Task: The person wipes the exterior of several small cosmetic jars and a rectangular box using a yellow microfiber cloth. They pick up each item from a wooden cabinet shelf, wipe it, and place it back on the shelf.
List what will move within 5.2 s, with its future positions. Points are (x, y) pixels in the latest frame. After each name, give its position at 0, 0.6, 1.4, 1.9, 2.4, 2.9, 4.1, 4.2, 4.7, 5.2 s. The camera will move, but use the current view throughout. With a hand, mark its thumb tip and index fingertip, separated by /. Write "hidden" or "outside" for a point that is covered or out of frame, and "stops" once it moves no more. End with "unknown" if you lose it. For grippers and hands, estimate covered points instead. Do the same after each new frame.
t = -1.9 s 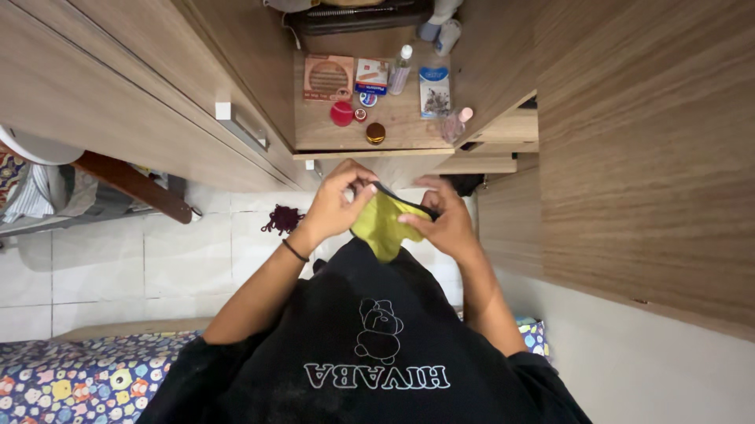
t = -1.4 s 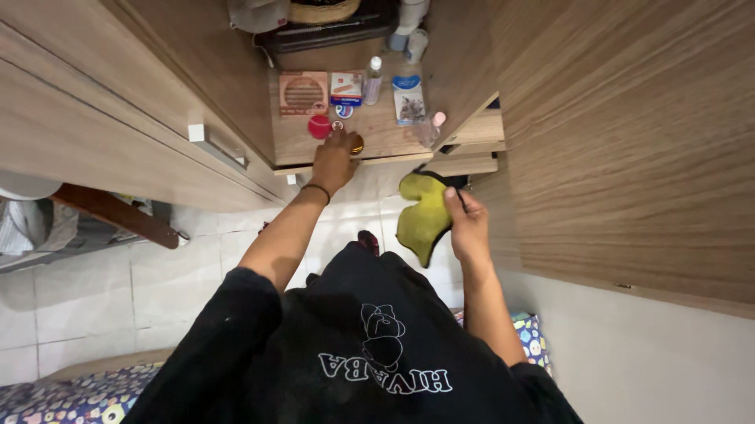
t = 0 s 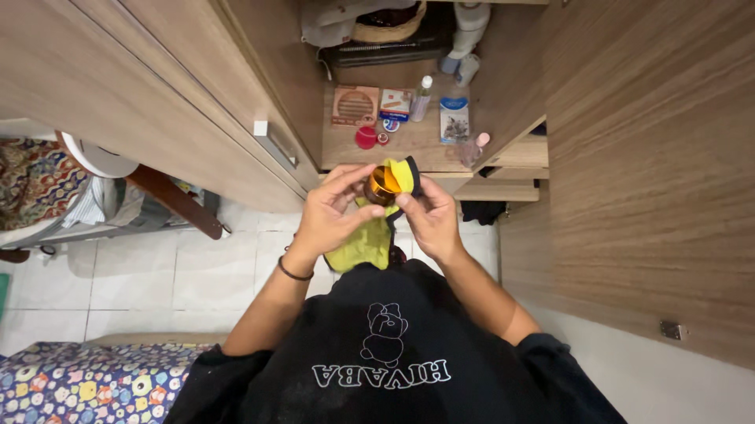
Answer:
yellow and gray microfiber cloth: (370, 230) (386, 161) (365, 164) (363, 216) (387, 162) (360, 221) (354, 193) (343, 155) (352, 206) (364, 154)
amber jar with gold lid: (381, 185) (354, 180) (335, 179) (328, 173) (329, 174) (338, 191) (345, 180) (344, 179) (341, 176) (332, 170)
left hand: (381, 213)/(374, 164) (348, 196)/(347, 159) (339, 201)/(331, 159) (308, 191)/(328, 151) (328, 189)/(328, 147) (353, 205)/(334, 158) (357, 194)/(336, 156) (356, 198)/(339, 161) (350, 190)/(330, 155) (339, 199)/(321, 171)
right hand: (398, 200)/(396, 178) (372, 207)/(372, 186) (343, 238)/(356, 181) (363, 206)/(361, 178) (391, 175)/(384, 148) (364, 195)/(356, 173) (361, 182)/(354, 159) (348, 200)/(344, 169) (365, 177)/(352, 158) (342, 199)/(330, 184)

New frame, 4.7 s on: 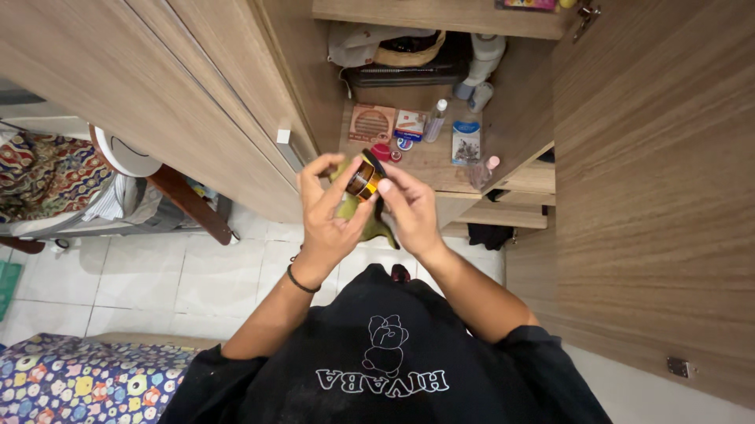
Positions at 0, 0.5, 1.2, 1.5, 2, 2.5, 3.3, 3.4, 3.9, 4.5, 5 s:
yellow and gray microfiber cloth: (370, 212) (388, 162) (380, 184) (395, 158) (367, 213) (394, 159) (330, 164) (312, 185) (219, 240) (162, 328) (117, 367)
amber jar with gold lid: (363, 181) (355, 176) (345, 169) (357, 183) (365, 193) (348, 183) (308, 176) (290, 177) (180, 236) (97, 338) outside
left hand: (371, 195)/(357, 160) (359, 203)/(347, 175) (351, 189)/(337, 154) (356, 197)/(346, 166) (356, 202)/(359, 173) (362, 189)/(343, 159) (323, 186)/(292, 165) (308, 186)/(272, 167) (196, 248)/(163, 230) (132, 332)/(66, 331) (47, 364)/outside
right hand: (385, 185)/(373, 167) (363, 203)/(354, 187) (417, 172)/(410, 158) (360, 204)/(367, 160) (368, 207)/(392, 174) (380, 197)/(379, 174) (327, 196)/(323, 156) (312, 199)/(306, 158) (237, 235)/(210, 220) (153, 302)/(126, 287) (52, 336)/(25, 344)

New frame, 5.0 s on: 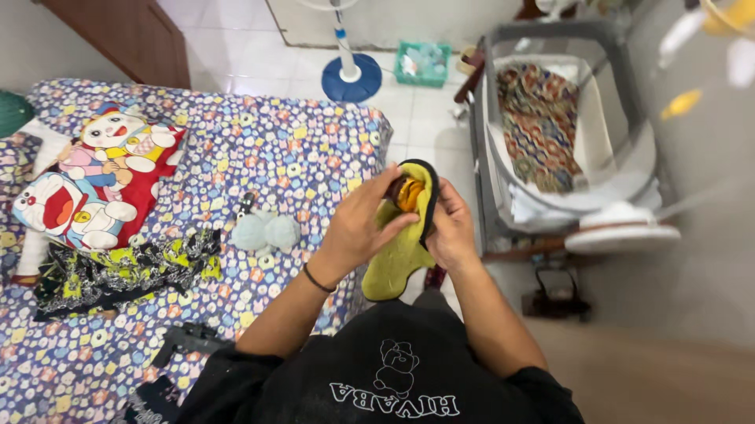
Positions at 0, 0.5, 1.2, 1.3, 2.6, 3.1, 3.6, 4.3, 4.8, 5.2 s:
yellow and gray microfiber cloth: (400, 241) (410, 215) (304, 241) (249, 263) outside outside outside outside outside outside
amber jar with gold lid: (406, 193) hidden hidden hidden outside outside outside outside hidden hidden
left hand: (413, 218)/(401, 175) (394, 209)/(403, 180) (273, 237)/(257, 209) (221, 275)/(193, 251) outside outside outside outside unknown
right hand: (428, 197)/(423, 180) (403, 194)/(406, 171) (282, 219)/(276, 198) (226, 253)/(216, 235) outside outside outside outside unknown

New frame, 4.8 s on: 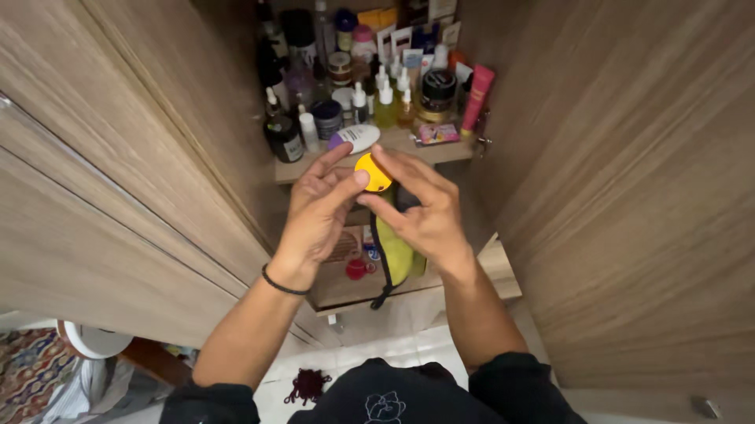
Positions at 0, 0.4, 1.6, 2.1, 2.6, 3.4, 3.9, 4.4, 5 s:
yellow and gray microfiber cloth: (393, 241) (402, 218) (337, 263) (336, 266) (327, 260) (438, 325) (453, 300) (440, 292) (383, 293)
amber jar with gold lid: (373, 173) (388, 142) hidden hidden hidden hidden hidden hidden hidden
small pink-red jar: (356, 269) (356, 269) (356, 269) (356, 269) (356, 269) (356, 269) (373, 261) stops
left hand: (356, 179)/(351, 148) (385, 214)/(396, 194) (334, 242)/(336, 224) (328, 248)/(330, 230) (323, 243)/(323, 225) (401, 309)/(403, 295) (378, 276)/(368, 254) (380, 276)/(368, 253) (377, 292)/(382, 252)
right hand: (363, 201)/(377, 150) (378, 169)/(401, 123) unknown

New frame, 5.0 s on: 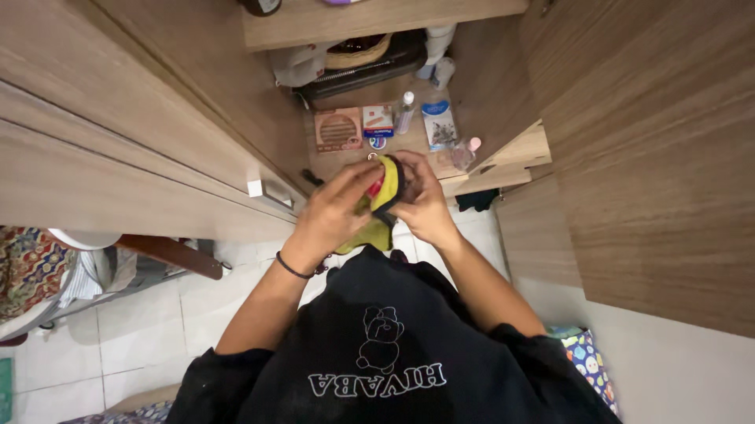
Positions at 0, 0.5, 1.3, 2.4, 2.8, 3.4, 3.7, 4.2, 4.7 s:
yellow and gray microfiber cloth: (377, 206) (380, 206) (384, 191) (390, 208) (398, 172) (382, 195) (383, 182) (393, 170) (375, 202)
small pink-red jar: (375, 186) hidden hidden (399, 200) (403, 182) (390, 189) (384, 192) (374, 190) (388, 203)
left hand: (372, 211)/(377, 167) (370, 212)/(368, 171) (364, 212)/(370, 172) (388, 208)/(388, 161) (384, 192)/(389, 166) (378, 186)/(376, 163) (374, 190)/(372, 163) (369, 191)/(368, 162) (380, 191)/(358, 150)
right hand: (382, 202)/(393, 160) (375, 193)/(379, 164) (374, 205)/(385, 155) (420, 161)/(414, 155) (391, 190)/(402, 156) (385, 168)/(384, 146) (398, 154)/(385, 151) (386, 160)/(404, 134) (394, 159)/(377, 148)

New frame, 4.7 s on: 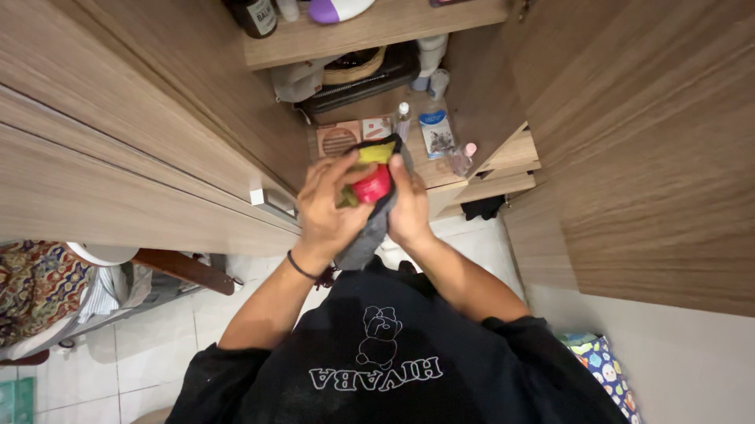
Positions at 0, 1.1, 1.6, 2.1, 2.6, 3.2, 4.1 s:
yellow and gray microfiber cloth: (374, 204) (374, 182) (379, 184) (373, 184) (374, 195) (377, 193) (379, 201)
small pink-red jar: (372, 184) (356, 176) (350, 170) (354, 160) (358, 174) stops
left hand: (376, 191)/(352, 150) (362, 185)/(347, 145) (354, 186)/(348, 160) (364, 194)/(343, 145) (373, 209)/(361, 162) (360, 197)/(364, 157) (365, 194)/(351, 156)
right hand: (390, 163)/(374, 153) (382, 167)/(370, 153) (384, 164)/(377, 148) (384, 160)/(373, 154) (376, 177)/(374, 155) (370, 177)/(373, 152) (405, 161)/(394, 152)

